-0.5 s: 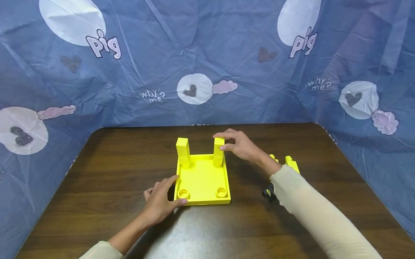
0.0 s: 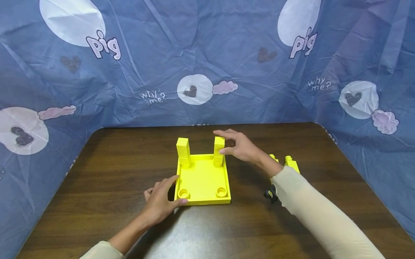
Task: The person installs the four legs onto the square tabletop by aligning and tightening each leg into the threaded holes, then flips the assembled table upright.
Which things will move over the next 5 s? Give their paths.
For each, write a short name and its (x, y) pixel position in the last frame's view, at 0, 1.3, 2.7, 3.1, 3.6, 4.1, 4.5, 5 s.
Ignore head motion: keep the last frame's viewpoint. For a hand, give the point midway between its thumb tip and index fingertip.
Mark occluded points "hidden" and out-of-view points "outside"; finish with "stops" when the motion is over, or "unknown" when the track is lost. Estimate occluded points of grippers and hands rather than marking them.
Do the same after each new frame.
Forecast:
yellow square table leg: (274, 159) (274, 159) (274, 159) (276, 174) (271, 172) (269, 166) (260, 166) (248, 167)
right hand: (215, 141) (253, 163) (273, 179) (273, 180) (268, 173) (266, 166) (259, 167) (247, 163)

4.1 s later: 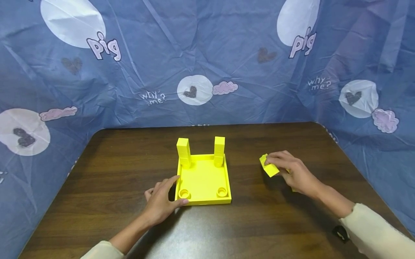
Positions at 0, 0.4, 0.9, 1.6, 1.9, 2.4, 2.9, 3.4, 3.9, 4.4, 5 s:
yellow square table leg: (268, 165) (260, 166) (248, 167) (229, 176) (226, 179) stops
right hand: (266, 166) (259, 167) (247, 163) (228, 167) (225, 169) (221, 170) (216, 172) stops

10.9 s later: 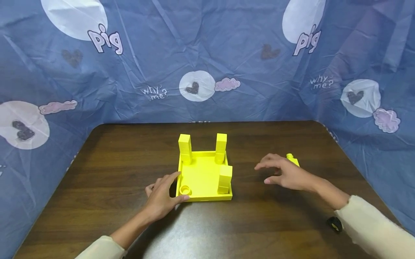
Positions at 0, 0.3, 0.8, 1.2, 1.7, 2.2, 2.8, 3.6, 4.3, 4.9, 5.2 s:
yellow square table leg: (293, 160) (293, 160) (293, 160) (293, 160) (292, 172) (295, 172) (296, 173) (287, 165) (263, 157) (244, 150) (233, 148)
right hand: (255, 174) (267, 176) (283, 175) (291, 176) (293, 178) (293, 179) (288, 177) (281, 159) (261, 149) (242, 142) (232, 141)

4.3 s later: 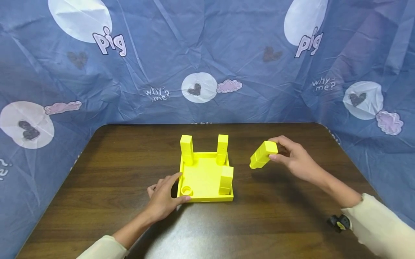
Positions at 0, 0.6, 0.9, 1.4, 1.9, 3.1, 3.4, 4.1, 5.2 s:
yellow square table leg: (263, 155) (245, 149) (235, 147) (210, 153) (192, 166) (188, 177) (185, 179) stops
right hand: (262, 150) (244, 143) (234, 142) (211, 148) (192, 159) (186, 170) (186, 177) (177, 171) (176, 171)

